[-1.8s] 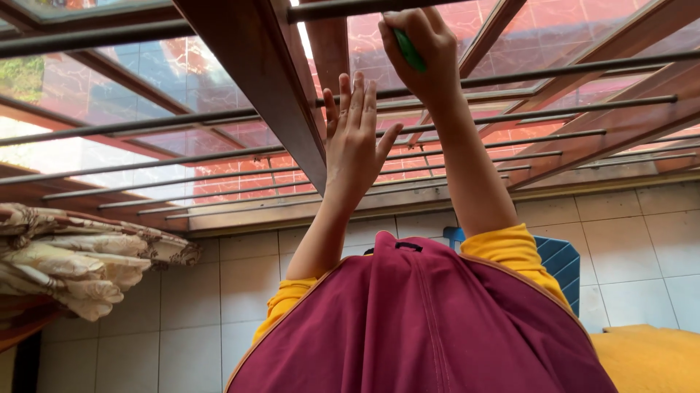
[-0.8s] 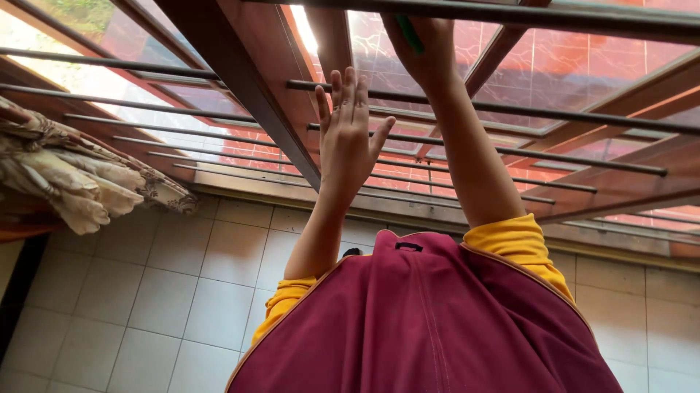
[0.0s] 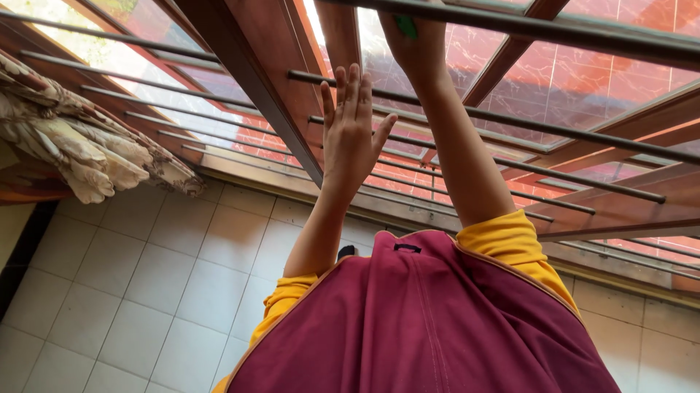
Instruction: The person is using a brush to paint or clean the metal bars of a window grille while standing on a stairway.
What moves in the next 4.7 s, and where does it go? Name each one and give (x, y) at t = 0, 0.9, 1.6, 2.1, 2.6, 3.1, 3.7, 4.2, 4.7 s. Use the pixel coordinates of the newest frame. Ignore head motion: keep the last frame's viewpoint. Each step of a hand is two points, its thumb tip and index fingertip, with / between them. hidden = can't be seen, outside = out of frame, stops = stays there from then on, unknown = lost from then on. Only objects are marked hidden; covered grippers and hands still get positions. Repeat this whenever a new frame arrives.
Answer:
green-handled paintbrush: (405, 23) (407, 21) (388, 21) (423, 43) (456, 60) (505, 63) (469, 46) (568, 80) (565, 81)
left hand: (393, 114)/(361, 74) (381, 113)/(351, 68) (384, 110)/(362, 61) (401, 115)/(384, 64) (412, 118)/(398, 66) (419, 119)/(409, 67) (423, 127)/(414, 77) (440, 131)/(434, 84) (464, 138)/(463, 90)
right hand: (381, 0)/(388, 3) outside/(389, 0) (378, 13)/(382, 0) (415, 32)/(415, 27) (447, 47)/(449, 36) (505, 57)/(501, 44) (458, 27)/(469, 29) (569, 72)/(569, 86) (561, 80)/(576, 91)

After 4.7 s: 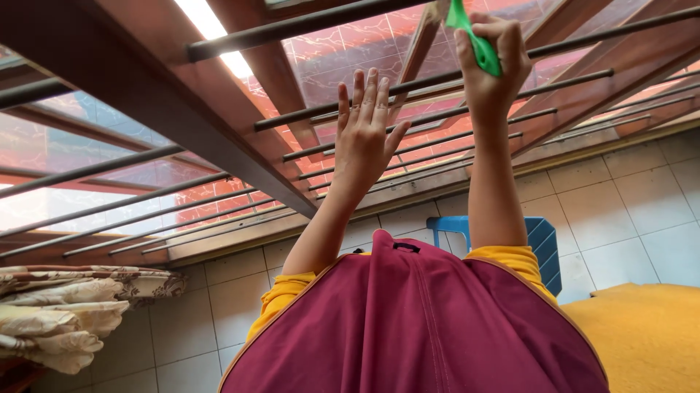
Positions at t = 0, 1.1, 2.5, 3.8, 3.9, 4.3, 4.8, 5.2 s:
green-handled paintbrush: (465, 27) outside outside outside outside outside outside outside
left hand: (407, 120)/(382, 79) (492, 101)/(469, 59) (478, 96)/(454, 58) (474, 97)/(447, 58) stops
right hand: (461, 29)/(479, 32) outside outside outside outside outside outside outside

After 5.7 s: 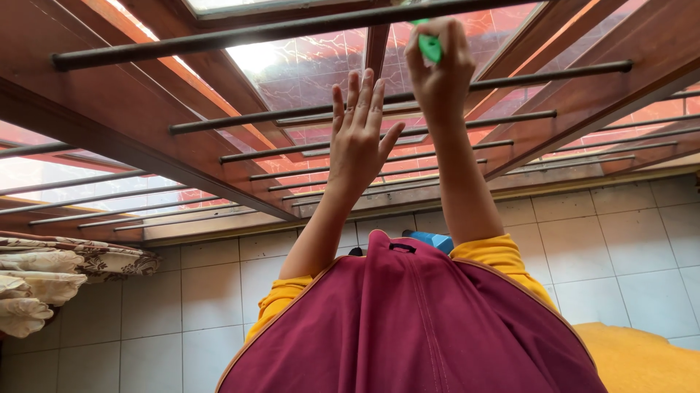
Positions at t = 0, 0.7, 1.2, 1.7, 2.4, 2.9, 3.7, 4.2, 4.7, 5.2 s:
green-handled paintbrush: (424, 35) (467, 19) (493, 19) (488, 15) (506, 17) (474, 20) (514, 19) (575, 27) (474, 28) (457, 38)
left hand: (403, 121)/(378, 79) (415, 129)/(395, 80) (408, 119)/(385, 73) (410, 118)/(386, 74) (404, 113)/(384, 79) stops
right hand: (417, 30)/(425, 34) (456, 25)/(461, 25) (481, 30)/(485, 31) (479, 26)/(483, 28) (493, 29)/(498, 29) (473, 34)/(474, 29) (524, 18)/(519, 32) (579, 1)/(578, 13) (467, 22)/(469, 40) (454, 32)/(457, 34)

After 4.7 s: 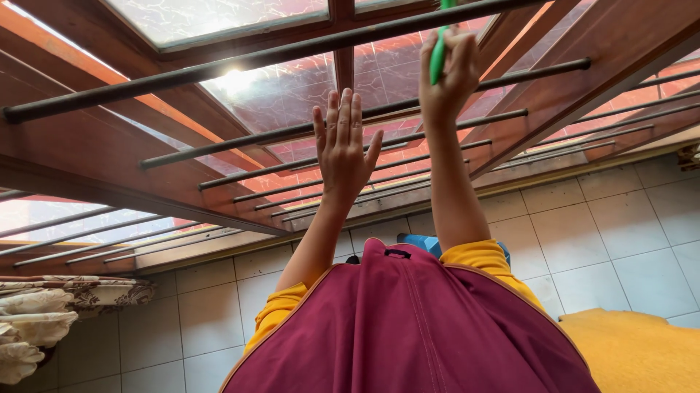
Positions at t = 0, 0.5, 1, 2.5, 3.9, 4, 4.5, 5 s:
green-handled paintbrush: (443, 38) (427, 50) (492, 23) (434, 127) (457, 72) (491, 65) (393, 81) (412, 74)
left hand: (381, 127)/(356, 96) (381, 127)/(358, 94) (380, 129)/(358, 96) (382, 156)/(368, 127) (381, 151)/(369, 126) (383, 150)/(370, 127) (378, 149)/(357, 118) (385, 139)/(366, 107)
right hand: (435, 33)/(440, 50) (424, 44)/(427, 46) (481, 25)/(499, 27) (441, 130)/(448, 131) (453, 89)/(459, 85) (484, 82)/(492, 79) (394, 102)/(399, 93) (416, 92)/(423, 84)

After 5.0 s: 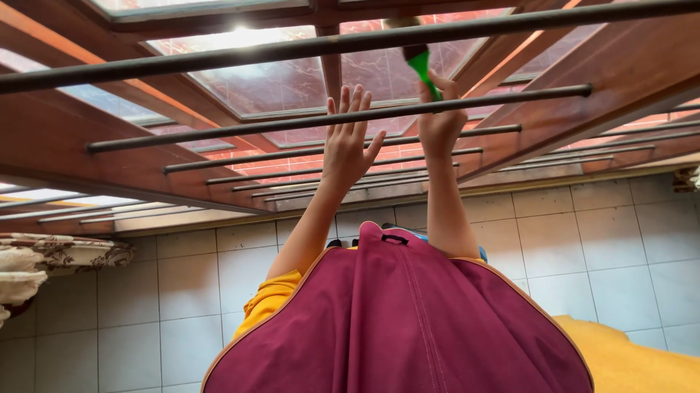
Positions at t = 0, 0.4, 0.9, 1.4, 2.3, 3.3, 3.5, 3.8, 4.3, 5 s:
green-handled paintbrush: (419, 62) (473, 60) (462, 58) (376, 69) (475, 58) (398, 69) (422, 66) (467, 65) (423, 68) (421, 70)
left hand: (382, 130)/(366, 93) (384, 135)/(370, 99) (368, 135)/(347, 100) (363, 137)/(341, 102) (381, 134)/(363, 95) (372, 130)/(349, 94) (373, 133)/(351, 98) (377, 142)/(353, 106) (388, 163)/(353, 118) (376, 157)/(344, 118)
right hand: (421, 83)/(429, 75) (471, 79)/(480, 74) (449, 78)/(458, 74) (379, 90)/(386, 82) (472, 74)/(481, 70) (400, 87)/(407, 80) (421, 85)/(428, 79) (464, 81)/(472, 77) (416, 87)/(422, 83) (421, 86)/(428, 80)

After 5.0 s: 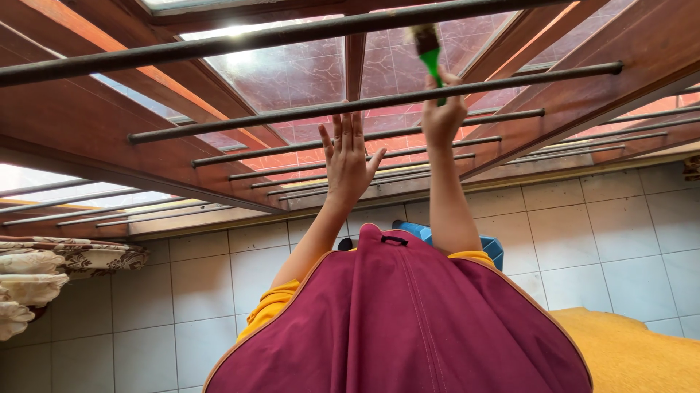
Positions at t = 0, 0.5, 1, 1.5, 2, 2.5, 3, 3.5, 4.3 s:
green-handled paintbrush: (430, 60) (470, 55) (392, 63) (440, 54) (470, 48) (390, 59) (496, 47) (490, 57) (482, 64)
left hand: (385, 148)/(354, 109) (384, 146)/(354, 107) (388, 140)/(357, 99) (387, 141)/(357, 102) (394, 137)/(361, 100) (389, 137)/(354, 105) (393, 141)/(363, 105) (394, 142)/(369, 102) (389, 146)/(369, 104)
right hand: (430, 76)/(437, 70) (462, 71)/(471, 65) (393, 84)/(400, 74) (440, 73)/(446, 67) (461, 69)/(471, 61) (396, 80)/(400, 71) (488, 66)/(504, 61) (489, 71)/(497, 64) (481, 77)/(491, 73)

